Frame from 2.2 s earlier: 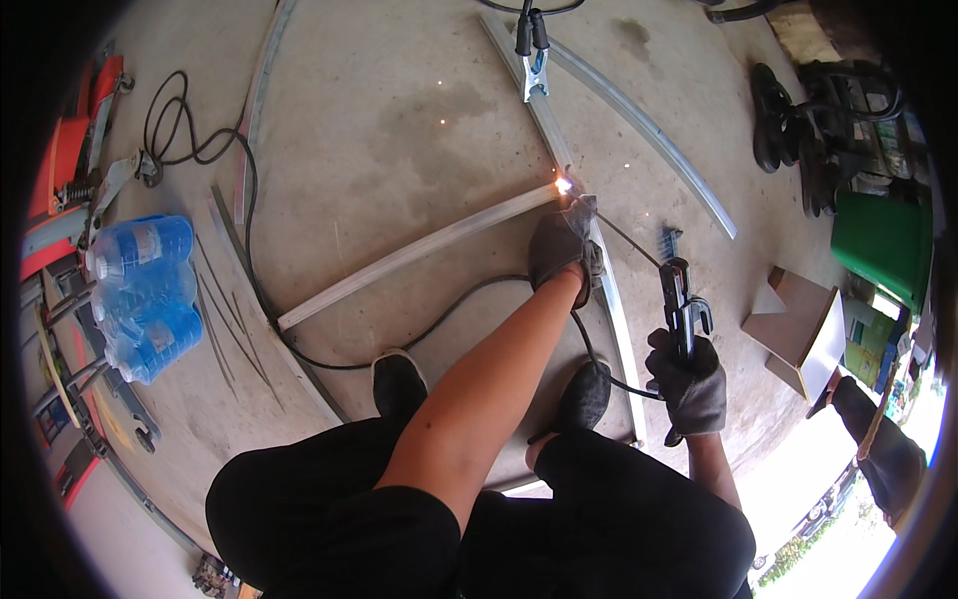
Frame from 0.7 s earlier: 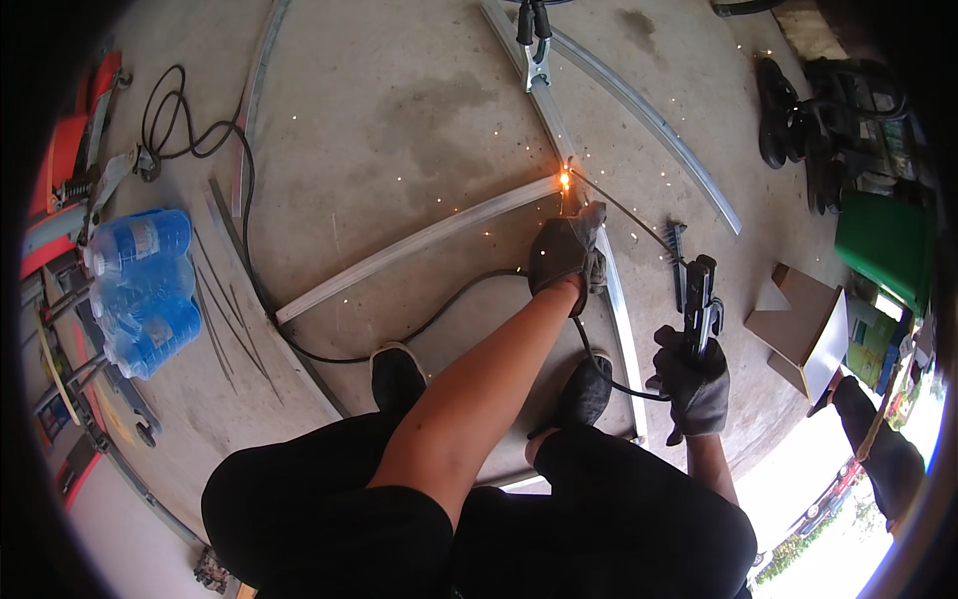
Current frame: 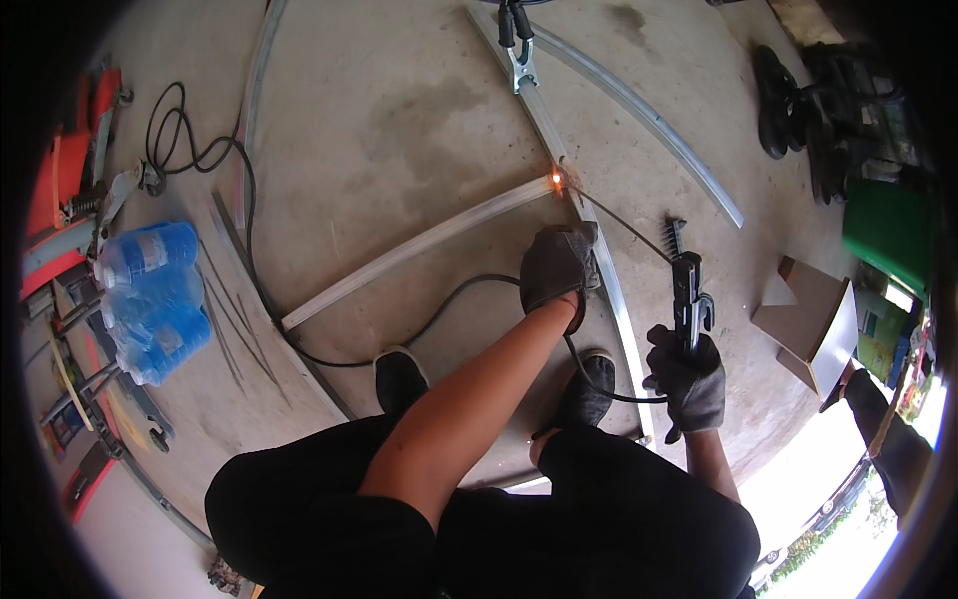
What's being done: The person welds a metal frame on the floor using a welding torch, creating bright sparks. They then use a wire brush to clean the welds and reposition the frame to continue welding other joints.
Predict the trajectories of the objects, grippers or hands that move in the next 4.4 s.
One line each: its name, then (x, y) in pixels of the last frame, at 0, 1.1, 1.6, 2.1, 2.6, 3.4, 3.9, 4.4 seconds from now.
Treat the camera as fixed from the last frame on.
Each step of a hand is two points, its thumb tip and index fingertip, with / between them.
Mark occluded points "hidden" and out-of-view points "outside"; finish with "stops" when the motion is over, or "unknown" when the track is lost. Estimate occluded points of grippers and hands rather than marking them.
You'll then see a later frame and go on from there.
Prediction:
left hand: (590, 229)/(580, 240) (601, 292)/(591, 301) (592, 303)/(592, 298) (599, 296)/(591, 302) (590, 303)/(591, 299) stops

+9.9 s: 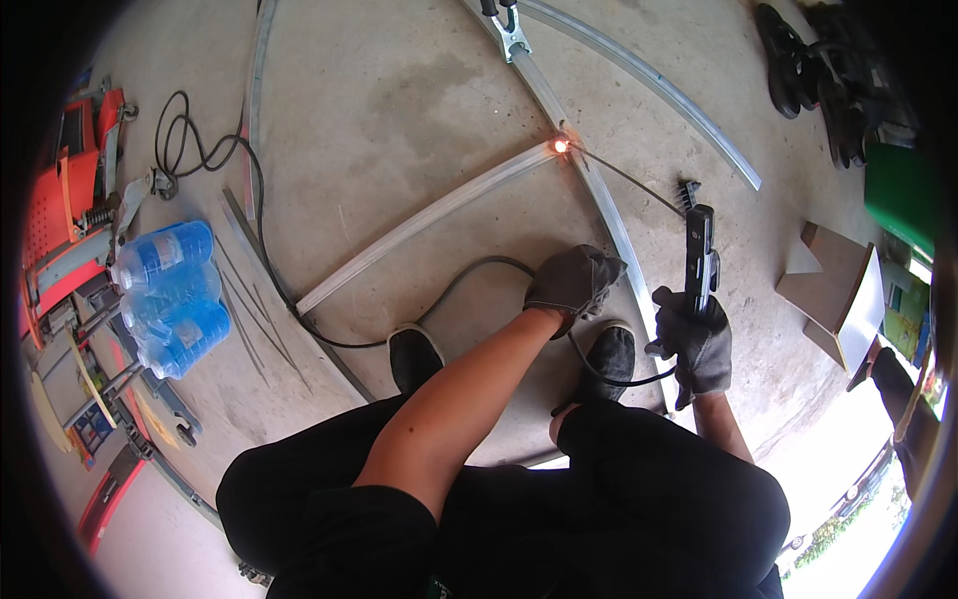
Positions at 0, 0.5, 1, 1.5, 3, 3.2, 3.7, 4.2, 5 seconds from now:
black welding electrode holder with rod: (699, 259) (747, 281) (742, 269) (725, 264) (691, 262) (680, 263) (672, 262) (681, 261) (674, 263)
left hand: (601, 273)/(604, 269) (591, 193)/(590, 201) (584, 170)/(579, 188) (560, 274)/(529, 260) (483, 204)/(457, 190) stops
right hand: (664, 312)/(658, 298) (695, 318)/(689, 304) (691, 312)/(686, 295) (676, 309)/(672, 293) (651, 309)/(640, 298) (646, 307)/(634, 298) stops

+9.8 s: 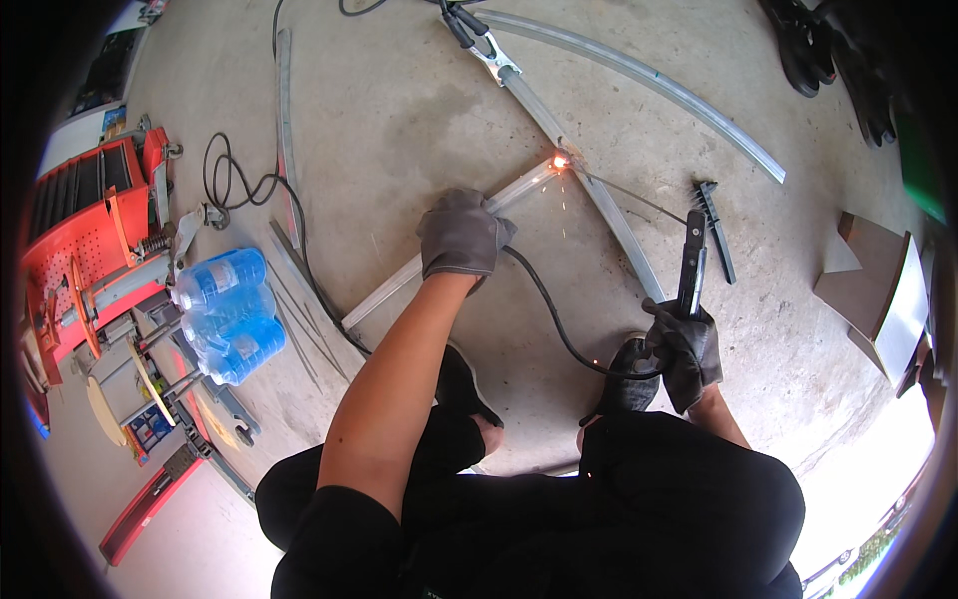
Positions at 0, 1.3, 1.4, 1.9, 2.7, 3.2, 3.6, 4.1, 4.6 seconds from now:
black welding electrode holder with rod: (692, 267) (660, 283) (659, 282) (659, 286) (662, 279) (663, 284) (669, 274) (667, 276) (742, 276)
right hand: (661, 309)/(648, 306) (646, 327)/(666, 307) (647, 327)/(666, 307) (648, 329)/(667, 312) (647, 323)/(665, 308) (651, 328)/(666, 315) (652, 318)/(662, 303) (650, 320)/(661, 306) (706, 319)/(685, 310)

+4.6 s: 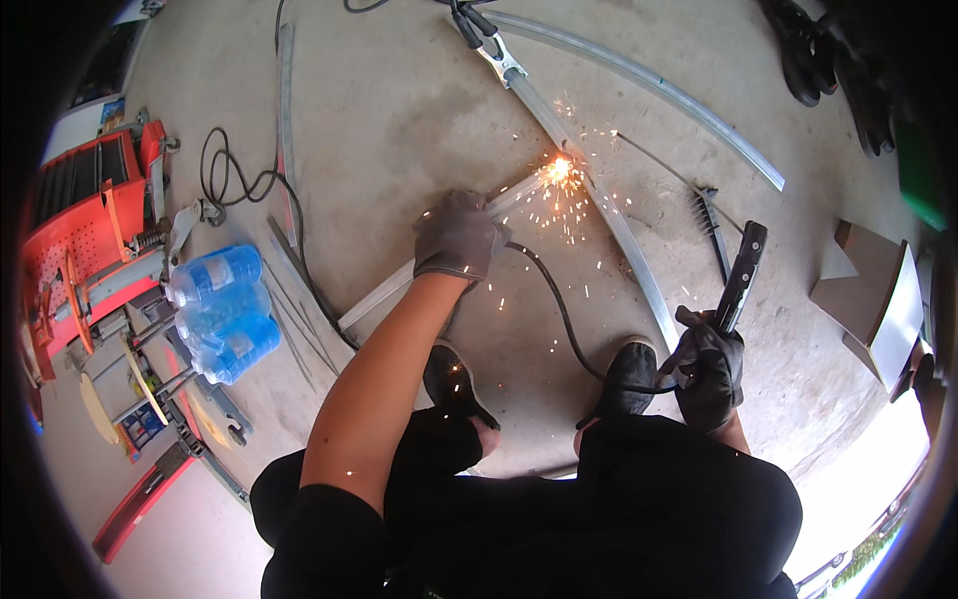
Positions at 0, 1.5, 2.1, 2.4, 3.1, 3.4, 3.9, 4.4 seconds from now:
black welding cable: (557, 294) (557, 294) (159, 60) hidden (304, 123) (315, 79) outside (232, 29)
left hand: (505, 224)/(480, 212) outside/(346, 573) outside outside (54, 313)/(74, 301) (87, 153)/(83, 117) (76, 137)/(88, 123) unknown

